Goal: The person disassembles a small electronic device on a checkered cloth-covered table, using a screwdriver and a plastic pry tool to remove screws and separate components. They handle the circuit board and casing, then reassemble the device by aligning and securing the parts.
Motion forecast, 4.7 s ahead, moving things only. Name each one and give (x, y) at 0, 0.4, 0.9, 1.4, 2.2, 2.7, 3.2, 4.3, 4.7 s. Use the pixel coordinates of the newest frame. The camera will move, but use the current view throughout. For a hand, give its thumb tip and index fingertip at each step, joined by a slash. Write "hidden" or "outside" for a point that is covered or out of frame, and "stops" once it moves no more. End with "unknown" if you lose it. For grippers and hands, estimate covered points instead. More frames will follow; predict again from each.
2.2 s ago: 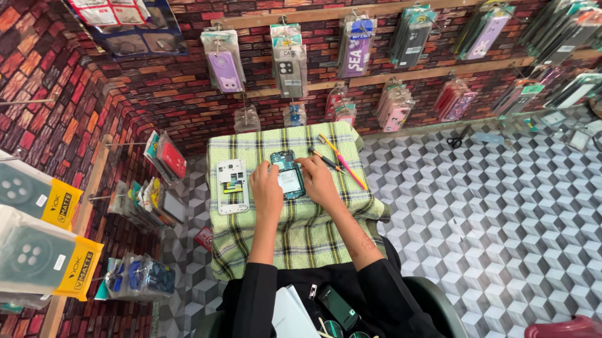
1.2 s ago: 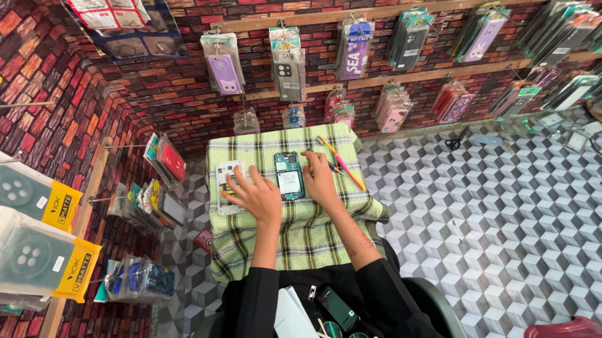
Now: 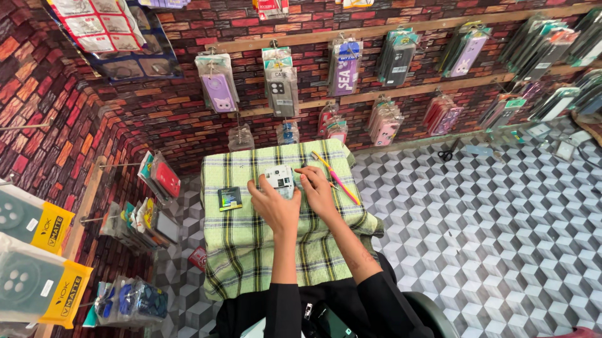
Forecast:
left hand: (295, 189)/(262, 176) (295, 190)/(268, 176) (277, 192)/(253, 175) (282, 192)/(270, 176) (272, 188)/(263, 174) (261, 186)/(256, 177) stops
right hand: (302, 176)/(297, 170) (302, 176)/(301, 169) (297, 183)/(295, 172) (295, 185)/(296, 176) (293, 189)/(291, 180) (295, 186)/(295, 178) (295, 186)/(294, 185) (294, 190)/(299, 185) (294, 191)/(299, 187)

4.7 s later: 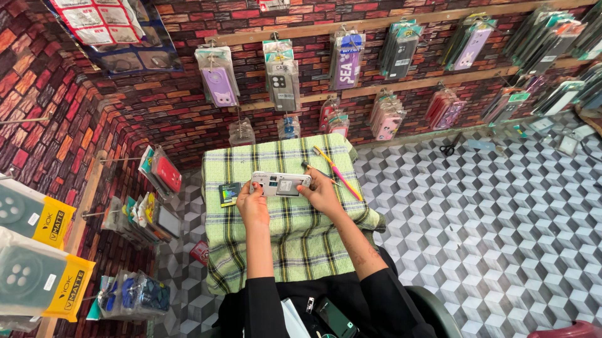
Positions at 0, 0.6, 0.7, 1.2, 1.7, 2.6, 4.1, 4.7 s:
phone body with exposed circuit board: (283, 185) (285, 186) (285, 186) (287, 189) (289, 190) (297, 191) (302, 187) (287, 180)
white phone rear frame: (280, 184) (283, 185) (283, 185) (283, 188) (286, 189) (295, 190) (299, 185) (283, 179)
left hand: (259, 183)/(255, 177) (258, 186)/(257, 181) (257, 188)/(258, 183) (258, 185)/(259, 185) (266, 183)/(269, 181) (290, 190)/(287, 186) (271, 183)/(277, 180) (256, 183)/(260, 180)
right hand: (297, 187)/(302, 183) (299, 184)/(299, 178) (300, 182)/(297, 179) (302, 181)/(304, 186) (303, 182)/(301, 184) (299, 192)/(303, 192) (309, 175)/(309, 177) (305, 176)/(300, 173)

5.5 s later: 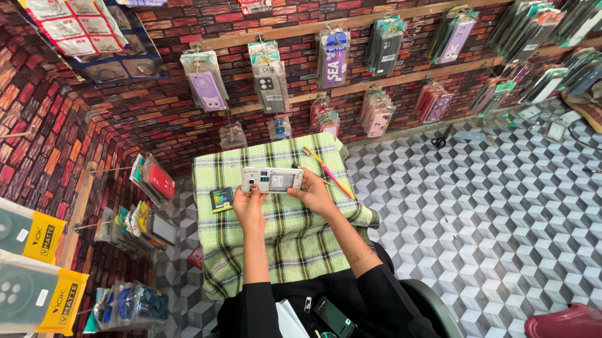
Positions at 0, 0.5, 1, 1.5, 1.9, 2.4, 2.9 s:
phone body with exposed circuit board: (275, 181) (277, 191) (288, 185) (277, 189) (273, 192) stops
white phone rear frame: (272, 180) (274, 189) (286, 182) (277, 184) (272, 188) stops
black and yellow phone battery: (222, 199) (222, 199) (222, 199) (230, 195) (245, 185) (267, 183) (280, 181)
left hand: (255, 185)/(253, 181) (258, 185)/(255, 179) (263, 188)/(247, 181) (241, 195)/(216, 190) (257, 182)/(223, 176) (280, 186)/(252, 176) (291, 191)/(258, 174)
right hand: (288, 189)/(289, 171) (287, 191)/(288, 182) (297, 186)/(289, 170) (279, 196)/(278, 177) (275, 200)/(271, 179) (284, 192)/(281, 175) (291, 181)/(288, 173)

